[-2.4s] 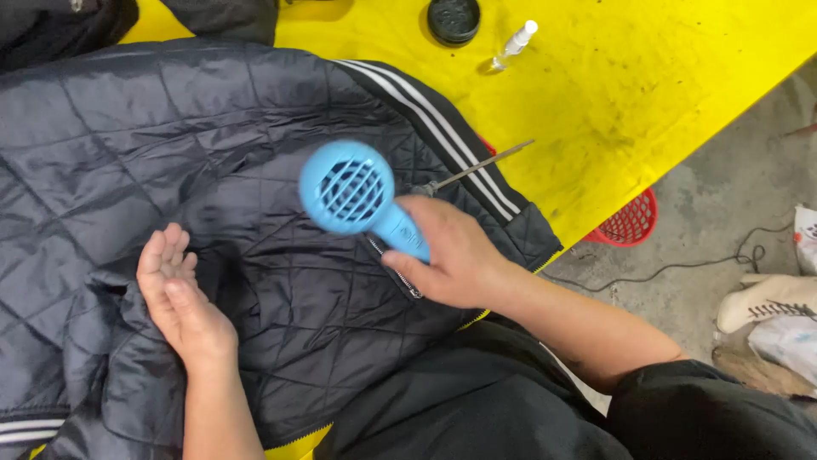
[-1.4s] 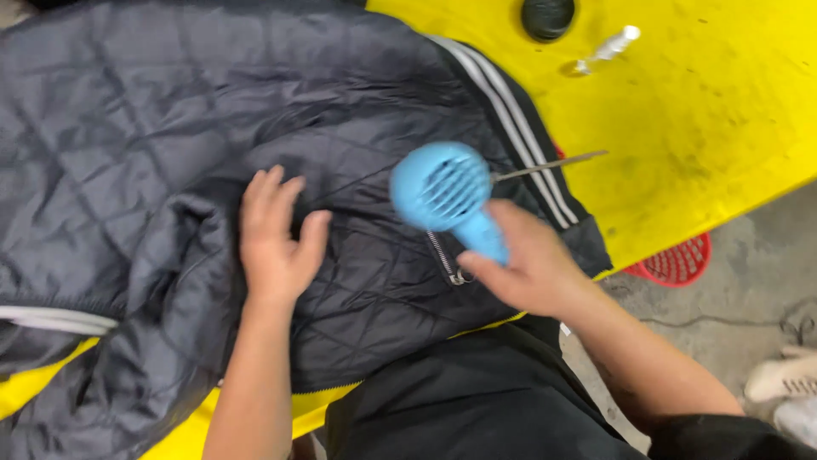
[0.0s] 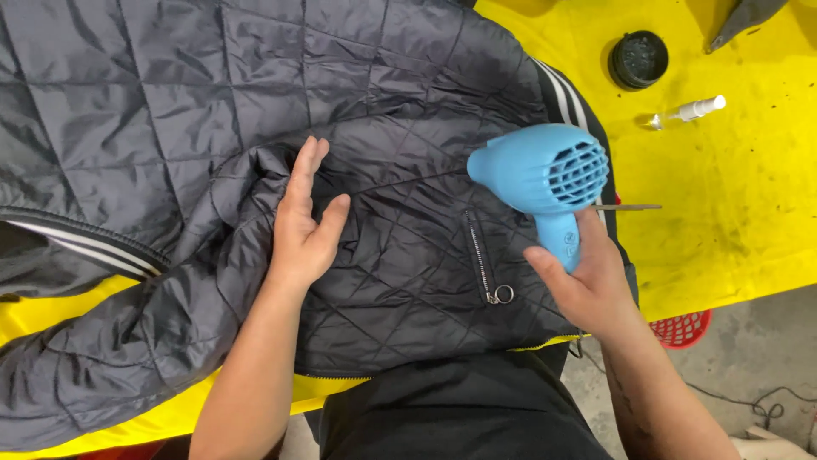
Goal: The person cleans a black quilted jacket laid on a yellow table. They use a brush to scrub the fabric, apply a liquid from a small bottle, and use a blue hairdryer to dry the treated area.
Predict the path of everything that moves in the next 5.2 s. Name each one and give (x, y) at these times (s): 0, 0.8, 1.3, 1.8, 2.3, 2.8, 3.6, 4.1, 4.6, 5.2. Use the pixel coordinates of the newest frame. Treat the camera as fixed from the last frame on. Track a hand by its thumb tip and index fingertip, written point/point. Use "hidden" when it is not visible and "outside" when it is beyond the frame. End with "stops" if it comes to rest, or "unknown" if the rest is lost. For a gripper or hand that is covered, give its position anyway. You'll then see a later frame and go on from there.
blue hairdryer: (546, 179) outside (765, 175) (760, 196) stops
black quilted jacket: (287, 172) (317, 174) (305, 179) (298, 184) (283, 182) (295, 186) (285, 182) stops
left hand: (342, 196)/(308, 141) (474, 208)/(458, 133) (448, 225)/(433, 158) (422, 224)/(423, 163) (433, 226)/(409, 168) (432, 225)/(409, 166) (431, 229)/(411, 168) (435, 227)/(412, 168) (427, 225)/(425, 174) (423, 223)/(411, 163)
right hand: (535, 249)/(557, 206) (763, 239)/(786, 220) (716, 205)/(767, 202) (416, 232)/(435, 156) (426, 202)/(445, 131) (434, 196)/(483, 121) (419, 207)/(459, 122) (449, 203)/(483, 125) (431, 217)/(451, 152) (436, 209)/(456, 151)

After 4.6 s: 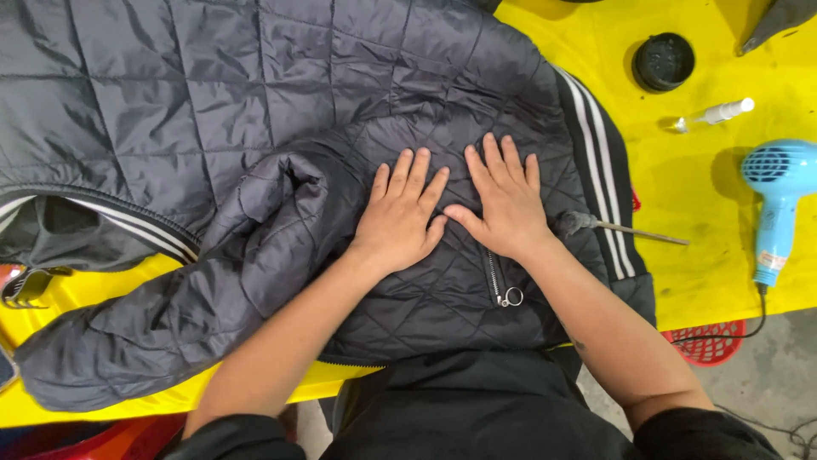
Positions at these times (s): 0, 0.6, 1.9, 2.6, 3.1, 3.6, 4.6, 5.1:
black quilted jacket: (313, 176) (313, 175) (316, 181) (344, 175) (353, 177) stops
long-handled swab brush: (615, 227) (615, 227) (615, 227) (615, 227) (615, 227) (615, 227) (657, 215) (764, 162)
left hand: (443, 219)/(443, 170) (439, 217)/(430, 160) (400, 207)/(373, 152) (321, 245)/(354, 200) (441, 184)/(443, 133) (409, 186)/(373, 128) (458, 196)/(433, 137) (458, 198)/(436, 142)
right hand: (447, 212)/(470, 150) (452, 205)/(474, 149) (640, 221)/(590, 216) (758, 129)/(767, 97) (432, 208)/(445, 140) (515, 162)/(550, 108) (625, 232)/(644, 221) (740, 185)/(815, 148)

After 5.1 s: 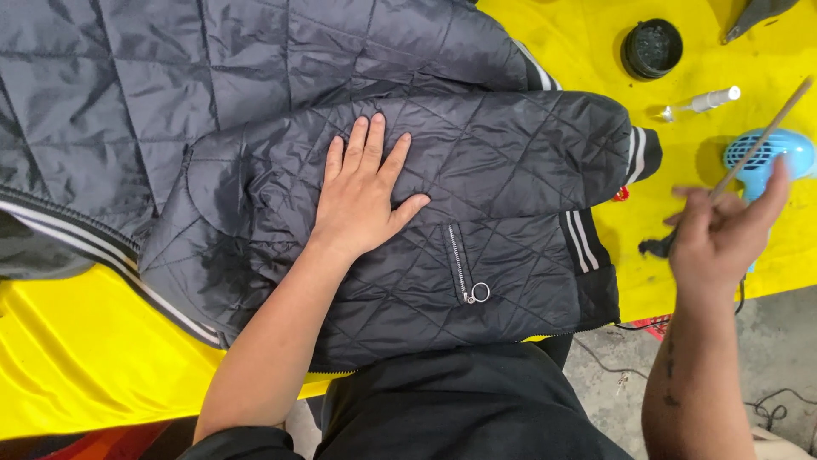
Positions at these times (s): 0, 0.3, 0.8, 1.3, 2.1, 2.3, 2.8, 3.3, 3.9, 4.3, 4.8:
black quilted jacket: (319, 166) (317, 155) (314, 156) (309, 158) (309, 160) (310, 161) (307, 165) (299, 160) stops
long-handled swab brush: (730, 176) (768, 52) outside (726, 3) (626, 158) (554, 173) (613, 157) (562, 165) (503, 167) (550, 162) (615, 149)
right hand: (703, 192)/(775, 161) (727, 72)/(734, 70) (674, 30)/(673, 27) (696, 18)/(692, 13) (555, 176)/(560, 177) (479, 181)/(481, 174) (557, 172)/(560, 163) (506, 179)/(514, 167) (464, 185)/(469, 174) (495, 174)/(501, 162) (565, 162)/(568, 156)

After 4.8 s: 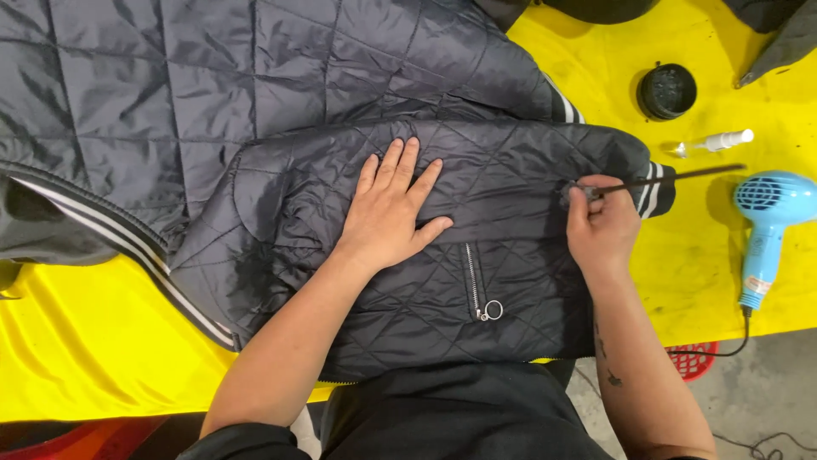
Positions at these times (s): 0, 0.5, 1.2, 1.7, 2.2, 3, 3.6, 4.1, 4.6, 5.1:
black quilted jacket: (325, 172) (324, 171) (323, 174) (320, 176) (329, 189) (329, 189) (329, 189) (325, 176) (317, 169) (313, 166)
long-handled swab brush: (645, 181) (554, 205) (567, 210) (513, 215) (553, 223) (551, 211) (542, 210) (430, 254) (435, 216) (449, 183)
left hand: (446, 221)/(438, 161) (444, 220)/(438, 162) (443, 219)/(437, 163) (440, 219)/(437, 164) (512, 302)/(521, 277) (463, 215)/(474, 189) (503, 300)/(512, 262) (375, 208)/(378, 167) (362, 202)/(373, 167) (361, 199)/(371, 167)
right hand: (584, 188)/(587, 183) (492, 209)/(500, 196) (506, 206)/(511, 197) (458, 221)/(460, 210) (488, 217)/(489, 209) (502, 209)/(509, 210) (487, 216)/(495, 233) (391, 226)/(391, 214) (382, 210)/(377, 198) (390, 197)/(387, 182)

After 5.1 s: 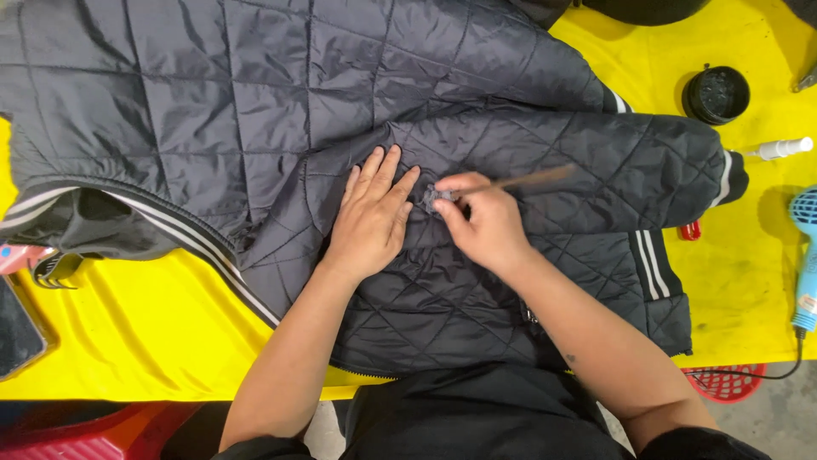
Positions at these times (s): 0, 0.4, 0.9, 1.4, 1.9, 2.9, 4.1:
black quilted jacket: (364, 172) (369, 174) (366, 174) (363, 177) (366, 177) (360, 175) (406, 165)
long-handled swab brush: (495, 185) (503, 189) (641, 186) (606, 209) (527, 233) (667, 197) (756, 57)
left hand: (407, 203)/(417, 171) (406, 204)/(418, 172) (413, 204)/(421, 171) (413, 207)/(421, 174) (414, 209)/(420, 175) (417, 209)/(421, 175) (422, 211)/(422, 175)
right hand: (436, 200)/(433, 186) (428, 209)/(426, 192) (550, 180)/(555, 170) (527, 198)/(535, 191) (466, 224)/(471, 213) (591, 195)/(602, 188) (722, 71)/(750, 74)

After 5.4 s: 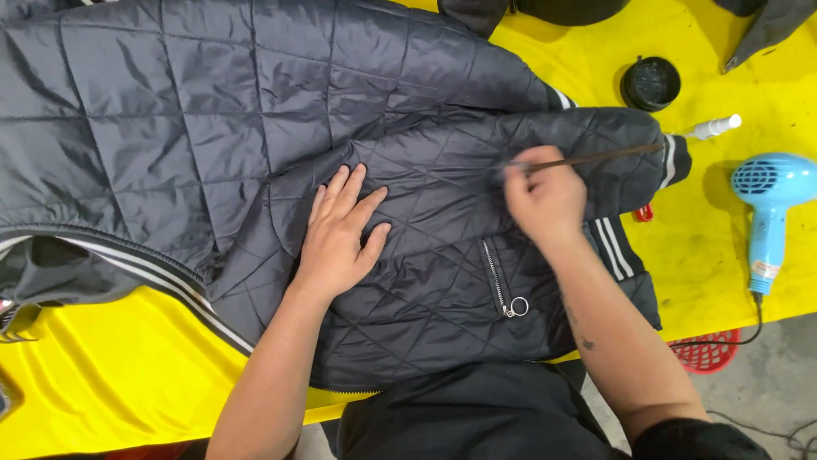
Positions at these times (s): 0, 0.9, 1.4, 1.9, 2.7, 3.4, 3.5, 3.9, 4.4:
long-handled swab brush: (577, 160) (582, 195) (596, 184) (617, 174) (596, 163) (583, 141) (555, 135) (538, 117) (466, 136)
left hand: (385, 226)/(383, 193) (448, 249)/(456, 203) (476, 269)/(477, 234) (425, 208)/(411, 162) (423, 214)/(410, 168) stops
right hand: (512, 171)/(519, 164) (516, 191)/(520, 186) (508, 180)/(509, 168) (550, 179)/(550, 178) (534, 171)/(536, 167) (517, 151)/(519, 144) (478, 150)/(489, 132) (486, 145)/(494, 136) (427, 164)/(432, 148)

